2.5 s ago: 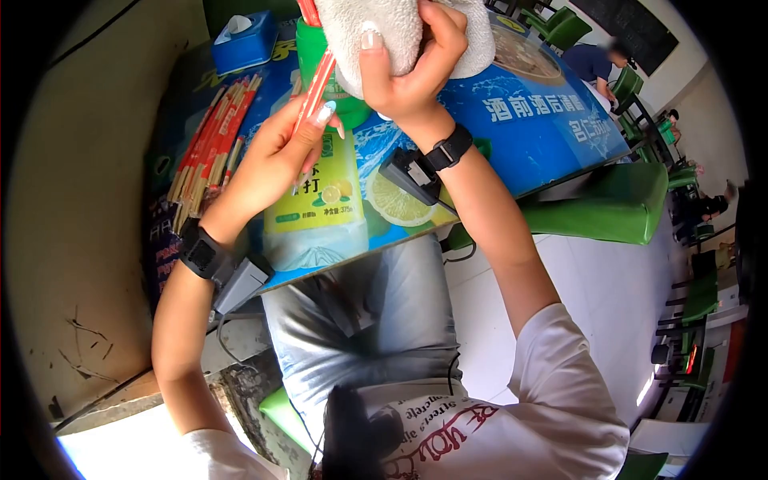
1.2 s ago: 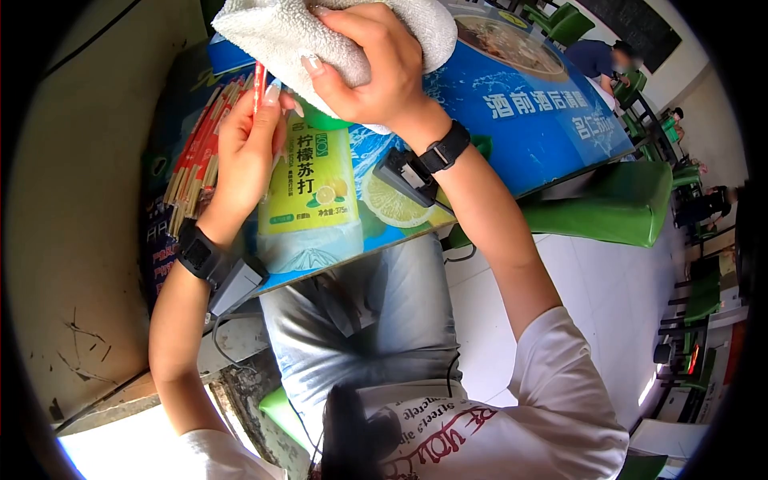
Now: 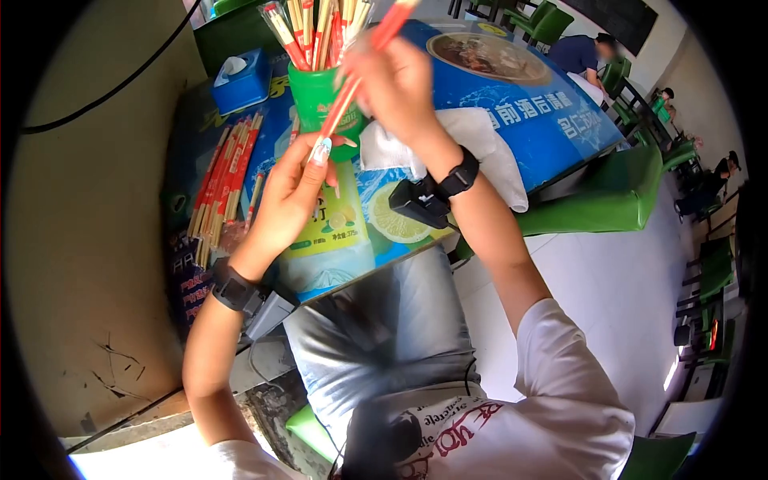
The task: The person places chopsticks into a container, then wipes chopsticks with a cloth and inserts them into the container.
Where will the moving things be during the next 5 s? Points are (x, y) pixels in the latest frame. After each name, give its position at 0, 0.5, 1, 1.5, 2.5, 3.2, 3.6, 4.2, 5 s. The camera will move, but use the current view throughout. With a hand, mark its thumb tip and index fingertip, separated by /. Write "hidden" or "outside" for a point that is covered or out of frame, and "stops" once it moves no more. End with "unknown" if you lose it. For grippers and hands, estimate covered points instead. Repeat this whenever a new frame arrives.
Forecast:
white cloth: (462, 144) (462, 144) (462, 144) (462, 144) hidden hidden hidden hidden (427, 141)
red-wrapped chopstick pair: (360, 72) (342, 41) hidden hidden hidden hidden hidden hidden hidden
red-wrapped chopstick pair: hidden hidden hidden hidden hidden hidden hidden (436, 340) (291, 194)
left hand: (324, 151)/(342, 145) (289, 133)/(315, 132) unknown
right hand: (348, 45)/(339, 60) (337, 5)/(342, 16) unknown

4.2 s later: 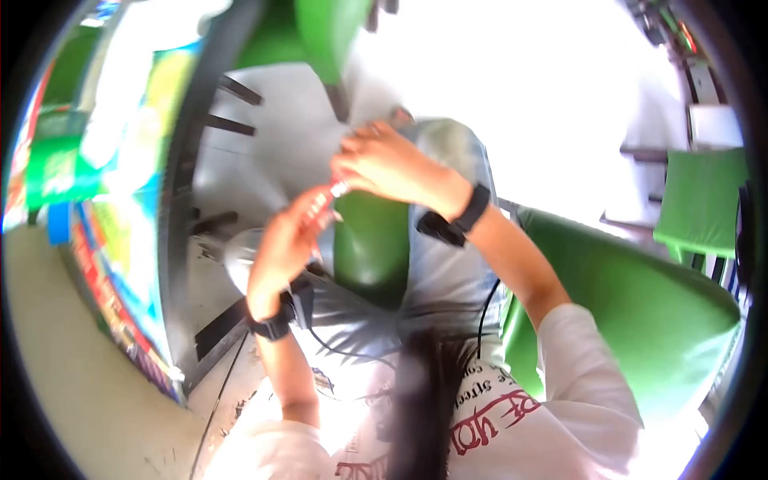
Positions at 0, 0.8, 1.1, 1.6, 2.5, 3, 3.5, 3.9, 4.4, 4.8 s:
white cloth: hidden (98, 94) (110, 94) (107, 364) (38, 286) (71, 274) (75, 317) (98, 329) stops
red-wrapped chopstick pair: (330, 196) (76, 264) (77, 262) (86, 240) (82, 290) (83, 317) (65, 315) hidden hidden hidden
left hand: (324, 220)/(329, 186) (110, 299)/(92, 278) (113, 304)/(92, 280) (150, 306)/(143, 282) (90, 342)/(72, 310) (97, 330)/(87, 311) (100, 340)/(80, 326) (101, 325)/(83, 305) stops
right hand: (344, 184)/(346, 171) (105, 102)/(81, 69) (125, 91)/(111, 75) (114, 350)/(70, 337) (33, 304)/(29, 265) (72, 272)/(62, 249) (62, 312)/(53, 301) unknown

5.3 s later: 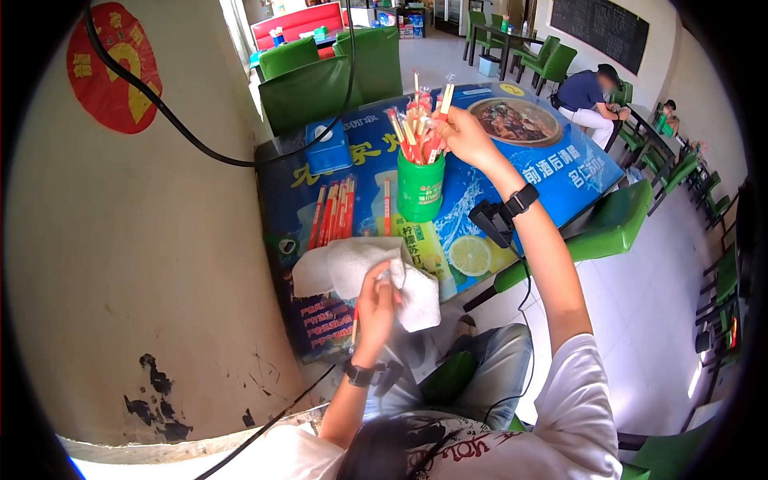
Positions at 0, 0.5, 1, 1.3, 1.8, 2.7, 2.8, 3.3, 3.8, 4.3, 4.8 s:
white cloth: (366, 270) (366, 271) (368, 270) (361, 266) (425, 233) (484, 241) (485, 241) (477, 245) (479, 243) (483, 233) (503, 228)
red-wrapped chopstick pair: (440, 122) (434, 139) hidden hidden hidden hidden hidden hidden hidden hidden hidden
red-wrapped chopstick pair: (386, 209) (386, 209) (386, 209) (386, 209) (386, 209) (386, 209) (386, 209) (386, 209) (405, 242) (416, 253) (485, 205)
left hand: (385, 281)/(389, 263) (386, 281)/(390, 264) (388, 281)/(391, 264) (353, 290)/(353, 273) (368, 284)/(367, 270) (430, 299)/(421, 274) (434, 299)/(421, 272) (438, 317)/(432, 282) (436, 327)/(438, 308) (443, 329)/(449, 319) (486, 193)/(492, 196)
right hand: (430, 122)/(430, 121) (423, 151)/(423, 145) (446, 130)/(453, 118) (382, 303)/(369, 266) (455, 249)/(448, 241) (488, 270)/(494, 246) (489, 272)/(495, 248) (483, 261)/(493, 239) (479, 263)/(489, 248) (478, 250)/(492, 221) (500, 225)/(500, 214)

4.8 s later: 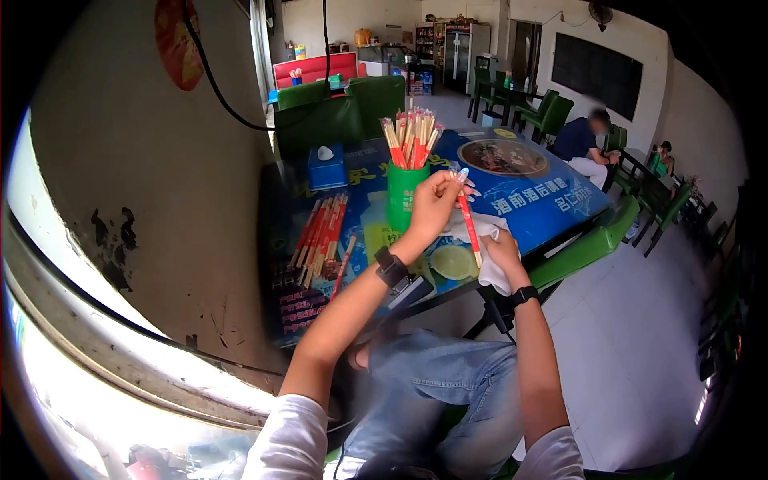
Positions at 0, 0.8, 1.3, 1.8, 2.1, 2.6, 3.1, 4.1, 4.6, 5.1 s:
white cloth: (486, 240) (496, 233) (446, 242) (445, 245) (459, 241) (475, 244) (532, 219) (470, 235) stops
green chopstick container: (406, 194) (406, 194) (406, 194) (406, 194) (406, 194) (406, 194) (406, 194) (406, 194) (409, 200) (409, 213)
red-wrapped chopstick pair: (468, 220) (467, 290) (479, 309) (470, 297) (473, 287) (477, 276) (469, 261) (409, 137) (413, 142) (418, 155)
left hand: (458, 180)/(464, 185) (457, 225)/(459, 235) (456, 231)/(459, 224) (442, 225)/(443, 220) (460, 235)/(461, 228) (460, 227)/(465, 224) (459, 215)/(459, 220) (414, 139)/(405, 134) (418, 172)/(408, 160) (417, 189)/(408, 172)
right hand: (482, 235)/(483, 227) (518, 240)/(518, 234) (462, 269)/(467, 246) (459, 276)/(465, 251) (472, 270)/(478, 250) (481, 264)/(484, 250) (513, 248)/(522, 233) (487, 264)/(490, 241) (487, 265)/(491, 241) unknown

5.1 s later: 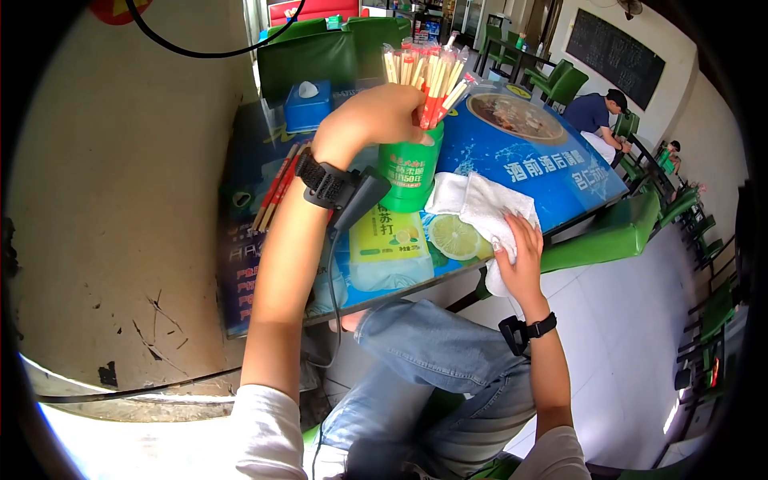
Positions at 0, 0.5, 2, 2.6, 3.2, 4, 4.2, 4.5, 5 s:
red-wrapped chopstick pair: (422, 98) (425, 97) (396, 42) (423, 45) (406, 50) hidden hidden hidden hidden
left hand: (423, 138)/(413, 115) (439, 79)/(426, 74) outside (442, 70)/(416, 24) (428, 96)/(441, 37) (361, 89)/(358, 51) (335, 158)/(335, 147) (341, 186)/(352, 163) (345, 170)/(356, 159)

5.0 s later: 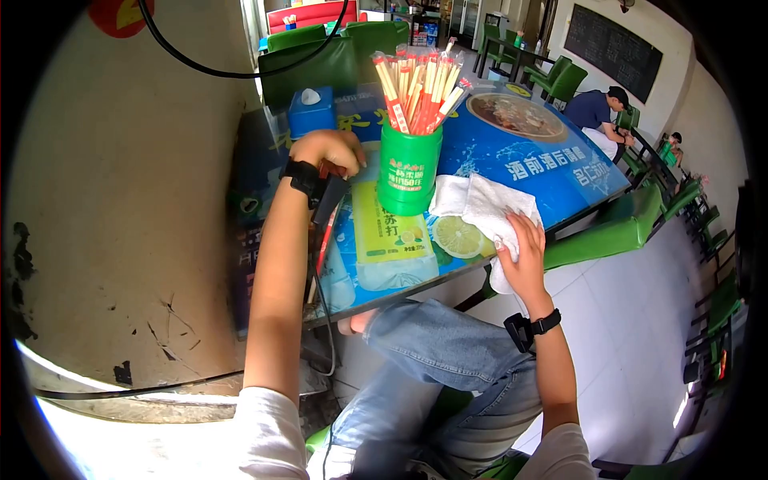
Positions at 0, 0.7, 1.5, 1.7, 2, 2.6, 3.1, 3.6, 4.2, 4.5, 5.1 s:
white cloth: (487, 208) (596, 131) (424, 171) (462, 165) (475, 153) (545, 156) (498, 156) (490, 158) (485, 165) stops
red-wrapped chopstick pair: (326, 238) (416, 146) (469, 72) (511, 48) (475, 21) (439, 36) (429, 72) (414, 50) hidden hidden hidden
left hand: (350, 174)/(360, 163) (454, 109)/(485, 67) (438, 14)/outside (492, 58)/outside (482, 34)/(461, 11) (448, 36)/(431, 3) (432, 70)/(435, 29) (406, 29)/(396, 1) (359, 43)/(359, 37) (328, 131)/(313, 124) (319, 145)/(307, 136)
right hand: (502, 245)/(510, 217) (646, 166)/(634, 140) (444, 200)/(448, 142) (476, 181)/(486, 135) (492, 179)/(507, 133) (561, 149)/(572, 135) (506, 154)/(517, 133) (496, 163)/(506, 138) (489, 164)/(497, 141) stops

